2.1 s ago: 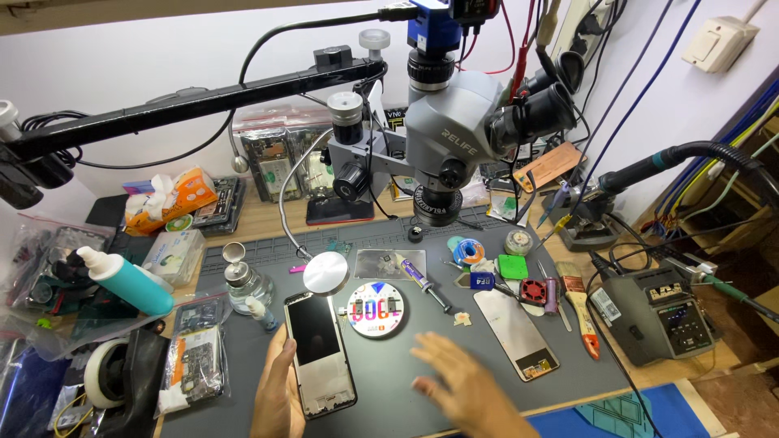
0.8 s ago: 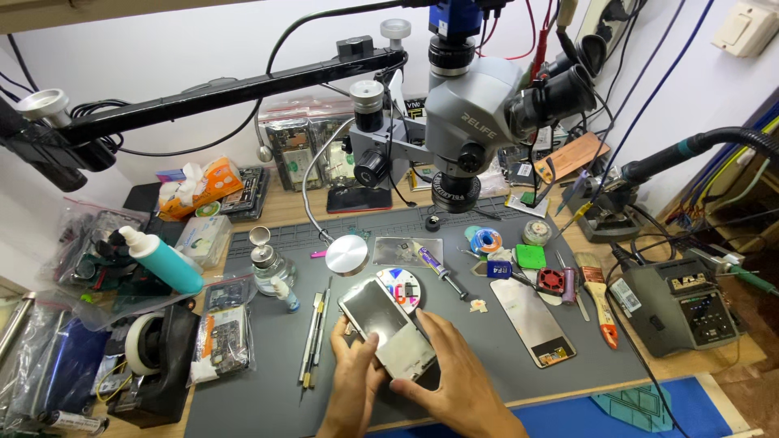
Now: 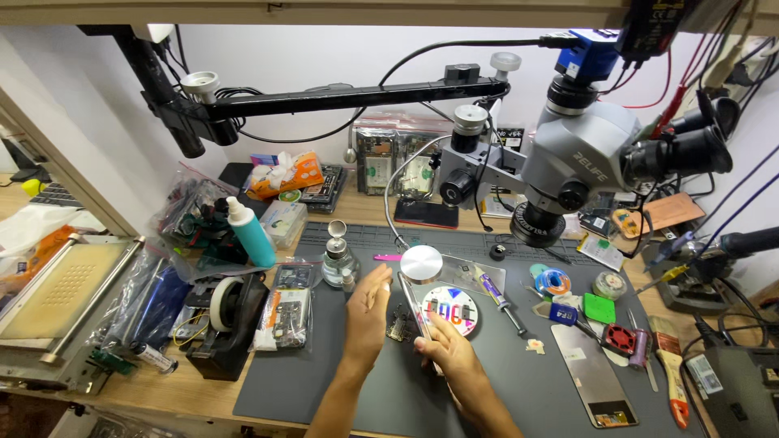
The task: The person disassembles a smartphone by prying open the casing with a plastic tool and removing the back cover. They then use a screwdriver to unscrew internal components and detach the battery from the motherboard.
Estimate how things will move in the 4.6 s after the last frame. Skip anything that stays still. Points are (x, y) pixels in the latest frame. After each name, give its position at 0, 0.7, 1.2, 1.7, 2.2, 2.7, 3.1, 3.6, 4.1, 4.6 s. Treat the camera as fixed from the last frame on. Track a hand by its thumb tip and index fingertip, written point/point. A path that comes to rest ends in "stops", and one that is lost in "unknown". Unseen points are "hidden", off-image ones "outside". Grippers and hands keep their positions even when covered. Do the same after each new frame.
smartphone body without screen: (417, 319) (409, 307) (403, 307) (402, 304) (405, 306) (412, 303) (477, 317) (487, 338) (485, 342) (482, 343)
left hand: (384, 286)/(387, 266) (399, 250)/(400, 245) (395, 255)/(397, 251) (396, 254)/(397, 253) (398, 258)/(396, 262) (391, 255)/(392, 254) (387, 283)/(376, 265) (459, 319)/(464, 306) (456, 324)/(462, 314) (453, 321)/(453, 323)
right hand: (419, 341)/(427, 311) (415, 317)/(414, 308) (406, 309)/(397, 303) (404, 306)/(395, 299) (407, 300)/(402, 308) (403, 302)/(418, 315) (452, 347)/(502, 306) (462, 373)/(517, 325) (463, 376)/(515, 331) (460, 380)/(511, 332)

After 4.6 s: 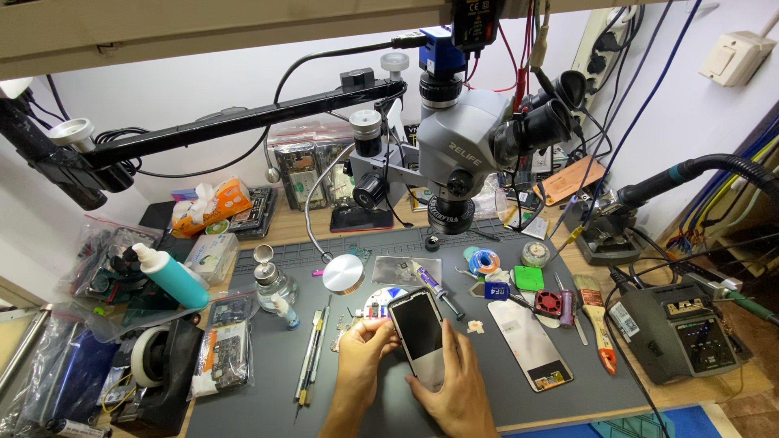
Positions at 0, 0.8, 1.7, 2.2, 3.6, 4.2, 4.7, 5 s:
smartphone body without screen: (422, 337) (427, 341) (453, 342) (425, 336) (358, 358) (358, 359) (353, 361) (351, 362)
left hand: (391, 322)/(392, 324) (386, 329)/(396, 322) (391, 331)/(389, 321) (403, 348)/(410, 332) (351, 344)/(330, 323) (353, 346)/(336, 327) (351, 349)/(334, 335) (346, 365)/(341, 342)
right hand: (408, 378)/(448, 321) (416, 381)/(450, 320) (437, 372)/(469, 322) (411, 380)/(437, 322) (404, 365)/(400, 370) (407, 367)/(411, 376) (393, 364)/(379, 340) (381, 361)/(362, 316)

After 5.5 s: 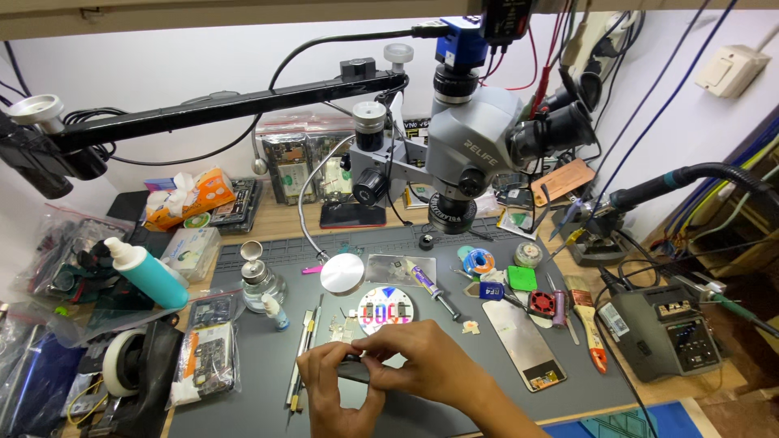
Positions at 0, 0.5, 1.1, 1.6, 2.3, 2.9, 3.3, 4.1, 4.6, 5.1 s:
smartphone body without screen: (355, 367) (373, 377) (385, 368) (386, 374) (380, 373) (379, 367) (378, 364) (377, 370) stops
blue plastic pry tool: (492, 291) (492, 291) (492, 291) (492, 291) (492, 291) (486, 297) (443, 352) (445, 357) (436, 381) (429, 396)
left hand: (371, 370)/(358, 351) (396, 373)/(357, 357) (407, 380)/(366, 338) (409, 392)/(365, 350) (412, 386)/(368, 339) (406, 371)/(372, 332) (403, 368)/(379, 335) (405, 364)/(378, 340) (402, 372)/(386, 350) (402, 373)/(385, 351)
right hand: (367, 361)/(354, 348) (398, 375)/(380, 362) (424, 380)/(408, 364) (430, 385)/(416, 376) (436, 348)/(424, 346) (478, 305)/(477, 297) (440, 362)/(441, 362) (411, 358)/(419, 351) (405, 370)/(409, 364) (413, 381)/(408, 371)

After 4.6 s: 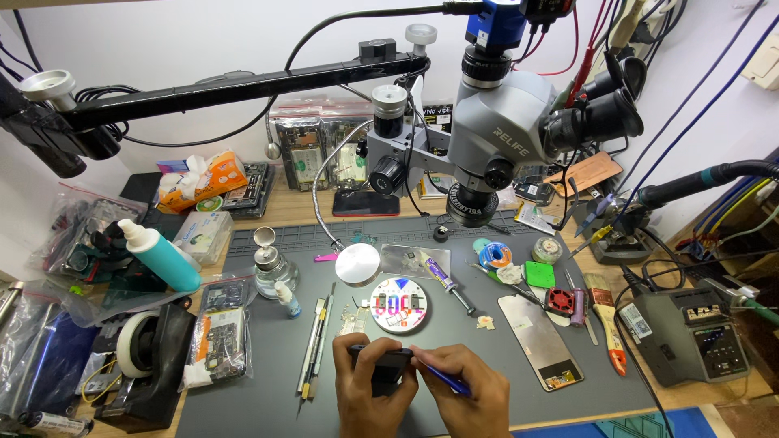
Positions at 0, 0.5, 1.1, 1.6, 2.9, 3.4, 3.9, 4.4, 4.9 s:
smartphone body without screen: (388, 367) (387, 367) (387, 371) (391, 368) (389, 369) (386, 365) (404, 366) (382, 365) (385, 364)
blue plastic pry tool: (447, 380) (439, 395) (422, 411) (448, 393) (429, 402) (406, 419) (472, 395) (470, 376) (474, 374)
left hand: (411, 367)/(395, 345) (411, 368)/(394, 346) (408, 369)/(394, 348) (424, 370)/(376, 330) (421, 377)/(390, 340) (399, 365)/(392, 341) (437, 375)/(422, 332) (435, 370)/(424, 364) (443, 376)/(425, 370)
right hand: (415, 366)/(420, 361) (423, 378)/(418, 367) (419, 393)/(409, 372) (421, 383)/(427, 375) (405, 391)/(409, 380) (394, 400)/(392, 381) (436, 372)/(447, 370) (445, 373)/(446, 368) (447, 376)/(448, 371)

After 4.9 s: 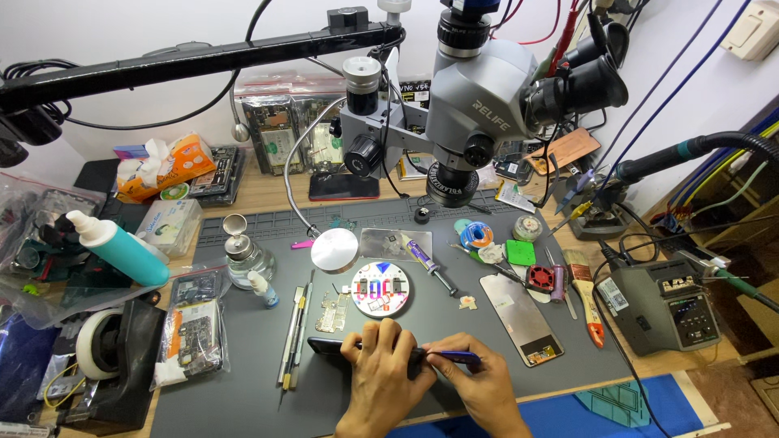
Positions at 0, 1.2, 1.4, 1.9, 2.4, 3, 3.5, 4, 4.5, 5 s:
smartphone body without screen: (368, 350) (369, 347) (372, 349) (375, 349) (387, 351) (391, 345) (385, 337) (365, 337) stops
blue plastic pry tool: (458, 356) (458, 357) (468, 326) (435, 337) (436, 346) (432, 349) (440, 377) (408, 388) (402, 391) (403, 393)
left hand: (427, 359)/(408, 354) (425, 362)/(406, 331) (384, 356)/(375, 337) (357, 345)/(356, 339) (379, 342)/(380, 335) (381, 341)/(364, 310) (391, 342)/(355, 297) (366, 345)/(336, 294) (352, 336)/(334, 305) (342, 330)/(335, 310)
right hand: (430, 359)/(431, 354) (431, 354)/(432, 353) (441, 338)/(458, 311) (419, 346)/(418, 336) (428, 349)/(420, 343) (425, 346)/(416, 343) (420, 366)/(426, 364) (393, 373)/(398, 375) stops

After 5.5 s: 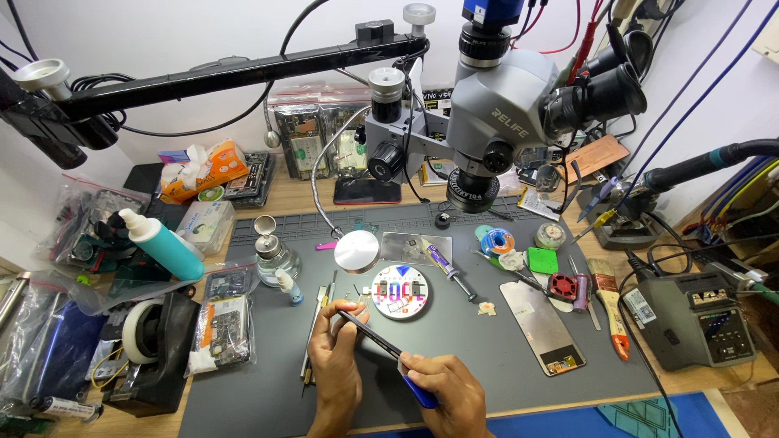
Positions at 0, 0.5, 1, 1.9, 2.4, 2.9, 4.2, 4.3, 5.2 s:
smartphone body without screen: (377, 339) (379, 344) (388, 346) (407, 329) (411, 334) (414, 333) (413, 332) (412, 332) (409, 340)
blue plastic pry tool: (421, 392) (420, 398) (474, 314) (483, 317) stops
left hand: (357, 321)/(354, 310) (340, 318)/(348, 314) (340, 316)/(351, 309) (379, 325)/(367, 286) (415, 349)/(376, 283) (417, 345)/(376, 282) (381, 316)/(391, 298) (381, 317)/(393, 298) (375, 320)/(373, 300)
right hand: (405, 376)/(411, 378) (404, 379)/(411, 382) (467, 330)/(473, 297) (413, 368)/(424, 317) (424, 367)/(420, 329) (427, 361)/(423, 331) (414, 372)/(438, 317) (412, 371)/(438, 317) (410, 381)/(433, 327)

